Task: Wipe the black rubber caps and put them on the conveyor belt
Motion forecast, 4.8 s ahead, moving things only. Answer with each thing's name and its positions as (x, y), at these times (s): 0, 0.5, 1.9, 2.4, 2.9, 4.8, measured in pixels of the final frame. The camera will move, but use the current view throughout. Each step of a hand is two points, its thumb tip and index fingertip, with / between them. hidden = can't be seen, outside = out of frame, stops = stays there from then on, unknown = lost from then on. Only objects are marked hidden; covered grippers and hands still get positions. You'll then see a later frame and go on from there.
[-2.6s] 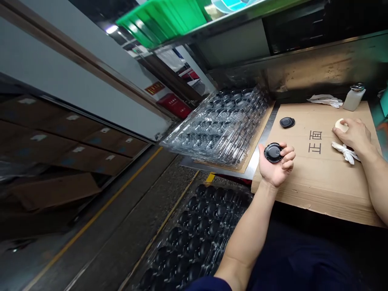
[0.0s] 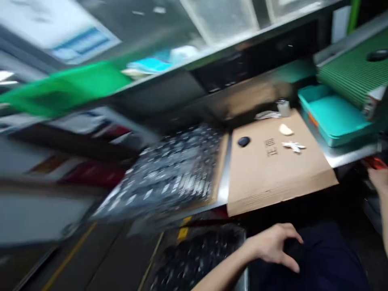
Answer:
black round rubber cap: (292, 247) (290, 231) (288, 212) (283, 212) (288, 224) (290, 225)
orange air blow gun: (373, 164) hidden (323, 231) (349, 212) outside (372, 160)
left hand: (295, 276)/(299, 244) (296, 247)/(298, 225) (293, 218)/(291, 204) (283, 205)/(287, 201) (292, 219)/(294, 213) (292, 222)/(297, 215)

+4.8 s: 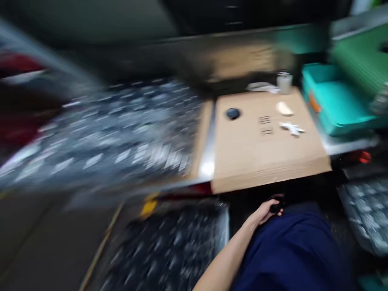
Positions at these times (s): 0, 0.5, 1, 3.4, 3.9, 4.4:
black round rubber cap: (276, 205) (240, 234) outside outside (99, 238) (114, 234)
clear plastic blister tray: (367, 214) (259, 250) outside outside (149, 282) (149, 282)
left hand: (279, 203)/(283, 197) (242, 241)/(250, 221) outside outside (119, 228)/(101, 229) (122, 229)/(115, 227)

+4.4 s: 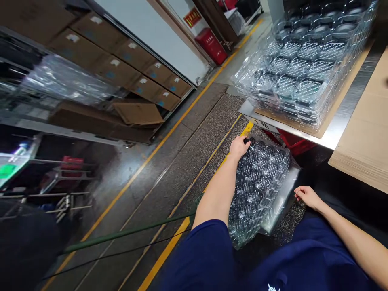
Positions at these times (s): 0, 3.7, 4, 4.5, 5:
left hand: (251, 142)/(248, 138) outside outside outside outside
right hand: (295, 192)/(295, 195) outside outside outside outside

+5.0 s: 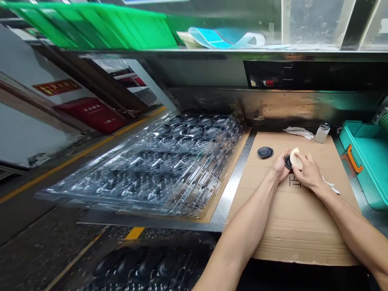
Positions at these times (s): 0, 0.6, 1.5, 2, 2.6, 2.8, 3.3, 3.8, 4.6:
black round rubber cap: (289, 162) (291, 161) (284, 157) (296, 165) (297, 163) (297, 164) (299, 163) (299, 164) (296, 160)
cream half-round sponge: (296, 158) (298, 162) (328, 160) stops
small crumpled white cloth: (332, 187) (332, 187) (332, 187) (334, 157) (336, 130) (328, 125) hidden hidden hidden
left hand: (287, 149)/(291, 146) (289, 151)/(301, 153) (276, 151)/(292, 152) (292, 148)/(299, 155) (293, 146)/(300, 156) (294, 146)/(301, 156) (296, 147)/(302, 156) (295, 146)/(303, 156) (293, 152)/(303, 153)
right hand: (294, 166)/(294, 154) (297, 161)/(296, 156) (309, 178)/(314, 178) (310, 156)/(309, 157) (330, 118)/(331, 120) (330, 122)/(329, 124) stops

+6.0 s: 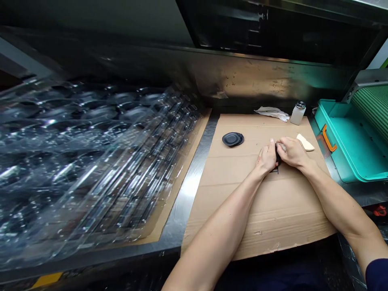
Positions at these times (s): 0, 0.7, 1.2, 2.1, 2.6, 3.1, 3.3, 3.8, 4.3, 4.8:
black round rubber cap: (278, 153) (276, 153) (277, 154) (264, 148) (273, 153) (275, 154) (274, 155) (277, 154) (264, 146) (271, 141)
cream half-round sponge: (306, 142) (306, 142) (306, 142) (306, 142) (306, 142) (306, 142) (306, 142) (306, 142) (299, 137) (267, 144)
small crumpled white cloth: hidden hidden hidden (286, 140) (280, 148) hidden hidden hidden (312, 161) (312, 161)
left hand: (274, 138)/(279, 157) (271, 138)/(279, 158) (274, 140)/(280, 160) (259, 143)/(272, 142) (268, 141)/(278, 147) (269, 141)/(278, 151) (270, 141)/(279, 152) (272, 143)/(280, 157) (257, 139)/(273, 141) (263, 137)/(275, 133)
right hand: (279, 145)/(276, 146) (278, 146)/(275, 147) (278, 147)/(275, 148) (283, 138)/(281, 138) (277, 146)/(275, 147) (275, 147)/(274, 146) (276, 147)/(276, 149) (277, 148)/(276, 150) (291, 137)/(296, 138) (266, 149)/(264, 140)

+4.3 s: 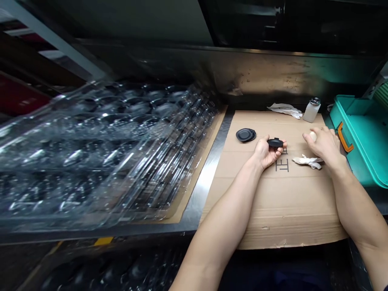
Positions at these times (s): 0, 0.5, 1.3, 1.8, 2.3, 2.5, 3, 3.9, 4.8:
black round rubber cap: (275, 143) (283, 139) (279, 141) (280, 143) (280, 140) (279, 138) (276, 139) (275, 134) (240, 129)
cream half-round sponge: (312, 136) (279, 141) (284, 142) (283, 148) (283, 144) (276, 141) (291, 138) (313, 140) (313, 140)
small crumpled white cloth: (307, 162) (307, 162) (307, 162) (307, 162) (307, 162) (307, 162) (307, 162) (303, 171) (305, 169)
left hand: (269, 136)/(285, 138) (276, 134)/(287, 131) (274, 134)/(284, 133) (275, 136)/(286, 136) (274, 135)/(284, 131) (274, 134)/(281, 126) (269, 134)/(279, 128) (284, 137)/(268, 120) (233, 116)/(242, 125)
right hand: (303, 135)/(309, 137) (277, 147)/(276, 138) (284, 149)/(283, 150) (285, 152)/(284, 149) (279, 148)/(281, 141) (274, 150)/(274, 143) (288, 146)/(289, 141) (286, 165)/(294, 163) (285, 163)/(294, 161)

